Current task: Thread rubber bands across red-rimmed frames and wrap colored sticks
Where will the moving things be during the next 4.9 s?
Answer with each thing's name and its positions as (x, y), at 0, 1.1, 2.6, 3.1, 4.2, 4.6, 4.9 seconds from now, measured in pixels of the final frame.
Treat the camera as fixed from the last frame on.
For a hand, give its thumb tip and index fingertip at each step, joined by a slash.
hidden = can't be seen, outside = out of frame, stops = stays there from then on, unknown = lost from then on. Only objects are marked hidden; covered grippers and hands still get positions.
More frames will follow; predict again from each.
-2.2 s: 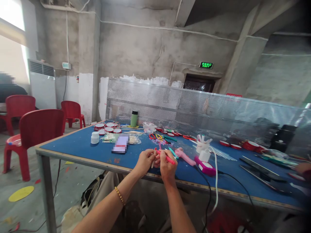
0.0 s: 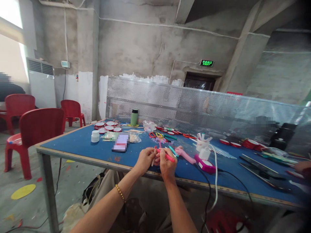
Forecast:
pink pen-shaped tool: (168, 157) (168, 158) (172, 160) (171, 160) (161, 139) (160, 137) (158, 138)
red-tipped wooden stick: (154, 158) (154, 158) (155, 156) (155, 155) (151, 152) (156, 154) (157, 154)
left hand: (159, 150)/(158, 157) (160, 150)/(159, 157) (162, 156)/(158, 159) (161, 155)/(156, 163) (155, 152)/(153, 159) (160, 155)/(154, 162) (162, 156)/(154, 164)
right hand: (162, 149)/(159, 151) (163, 149)/(159, 153) (171, 149)/(164, 147) (170, 149)/(163, 149) (158, 135)/(156, 130) (159, 135)/(157, 131) (159, 137)/(157, 132)

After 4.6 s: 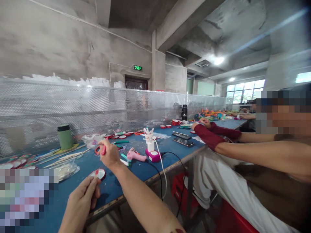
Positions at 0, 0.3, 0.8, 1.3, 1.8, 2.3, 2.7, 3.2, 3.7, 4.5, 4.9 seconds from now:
red-tipped wooden stick: (96, 179) (98, 178) (97, 178) (98, 178) (97, 178) (94, 177) (86, 179) (93, 178) stops
left hand: (101, 177)/(98, 189) (104, 177)/(99, 191) (101, 177)/(99, 188) (98, 176)/(101, 184) (98, 175)/(101, 183) (96, 173)/(99, 182) (89, 173)/(93, 181) (95, 173)/(98, 181) stops
right hand: (100, 148)/(97, 144) (102, 150)/(98, 144) (103, 149)/(99, 144) (103, 147)/(99, 144) (102, 147)/(98, 145) (102, 146)/(98, 145) (101, 154)/(96, 153) stops

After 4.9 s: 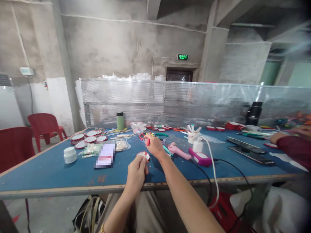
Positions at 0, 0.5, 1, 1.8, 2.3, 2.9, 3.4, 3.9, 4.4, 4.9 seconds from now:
pink pen-shaped tool: (148, 141) (148, 141) (148, 142) (147, 144) (144, 144) (147, 142) (149, 141) (149, 138) (155, 135) (156, 125)
red-tipped wooden stick: (145, 159) (146, 159) (145, 159) (146, 161) (146, 161) (145, 160) (152, 159) (137, 135) (139, 133) (143, 139)
right hand: (147, 140)/(143, 139) (148, 140)/(144, 139) (148, 141)/(144, 139) (146, 144)/(143, 139) (145, 145)/(143, 140) (147, 143)/(144, 139) (150, 141)/(144, 137) (148, 135)/(145, 136) (149, 131)/(148, 130) (149, 122)/(147, 123)

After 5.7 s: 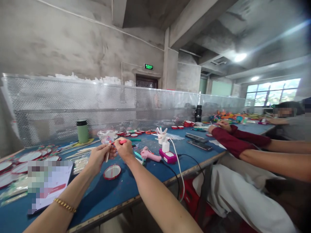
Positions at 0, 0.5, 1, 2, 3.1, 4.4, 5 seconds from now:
pink pen-shaped tool: (122, 142) (123, 141) (126, 141) (123, 143) (123, 153) (125, 172) (123, 173)
red-tipped wooden stick: (108, 153) (109, 152) (109, 153) hidden (99, 184) (100, 187) (102, 186)
right hand: (117, 142)/(114, 145) (117, 140)/(114, 144) (121, 136)/(119, 144) (119, 140)/(117, 140) (109, 146)/(109, 145) (112, 168)/(111, 176) (109, 170)/(109, 176)

